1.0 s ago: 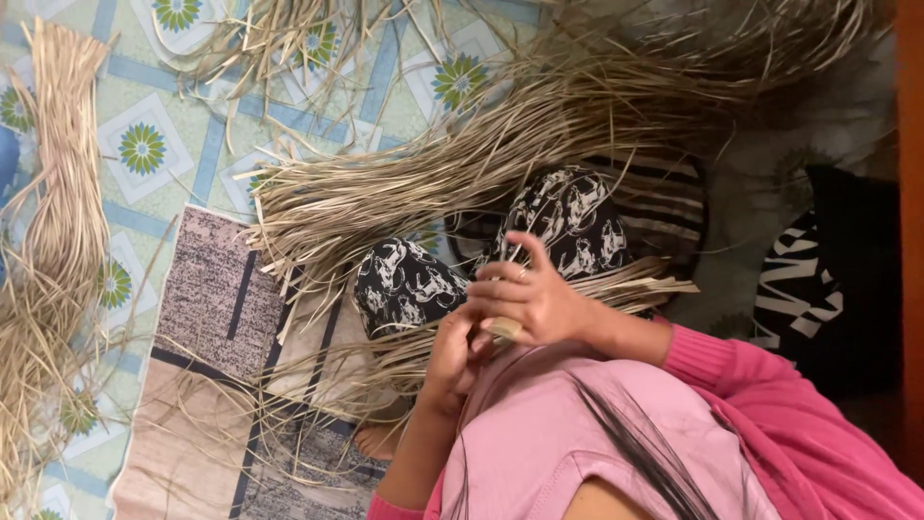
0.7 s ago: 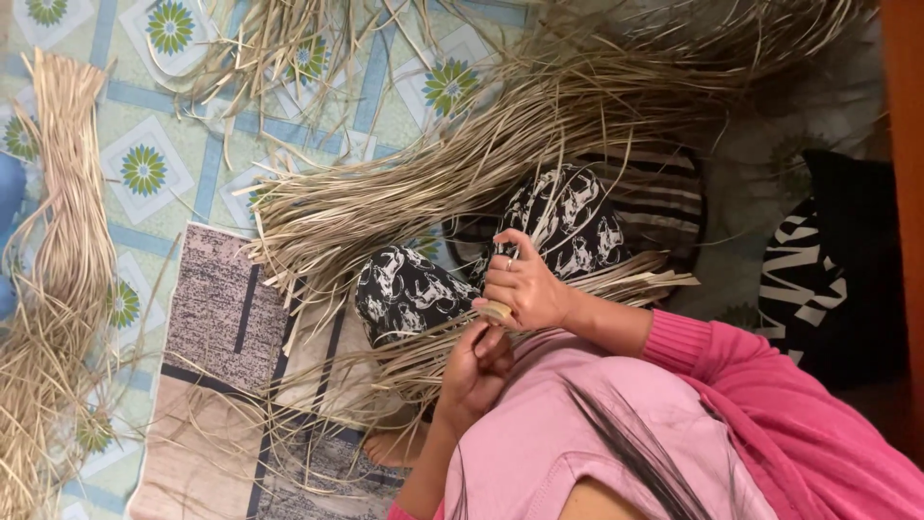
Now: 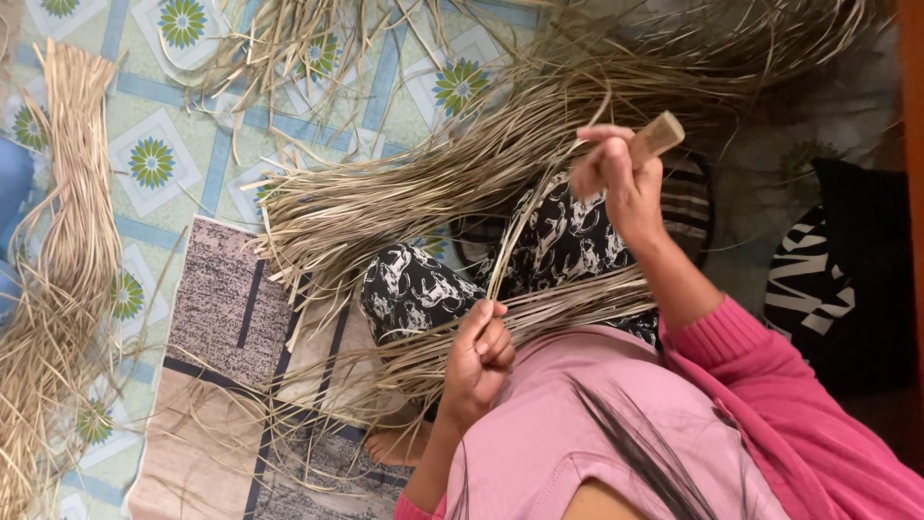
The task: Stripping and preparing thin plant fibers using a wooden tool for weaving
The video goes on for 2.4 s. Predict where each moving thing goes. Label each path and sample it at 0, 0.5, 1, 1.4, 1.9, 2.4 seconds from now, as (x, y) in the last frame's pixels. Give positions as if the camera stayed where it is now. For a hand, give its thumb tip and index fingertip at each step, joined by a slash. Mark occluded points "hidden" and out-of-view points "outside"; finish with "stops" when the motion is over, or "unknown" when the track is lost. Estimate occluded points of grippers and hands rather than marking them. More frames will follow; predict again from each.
flat wooden scraping tool: (635, 150) (574, 253) (562, 311) (511, 309) (631, 69) (583, 225)
small bunch of thin plant fiber strips: (508, 246) (508, 255) (508, 252) (545, 213) (543, 237) (508, 246)
left hand: (490, 308)/(503, 311) (487, 305)/(510, 315) (478, 307)/(495, 325) (491, 315)/(503, 331) (493, 336)/(502, 348) (495, 309)/(491, 316)
right hand: (611, 140)/(580, 132) (578, 222)/(531, 242) (535, 322)/(509, 284) (484, 307)/(504, 300) (614, 75)/(615, 94) (555, 221)/(531, 226)

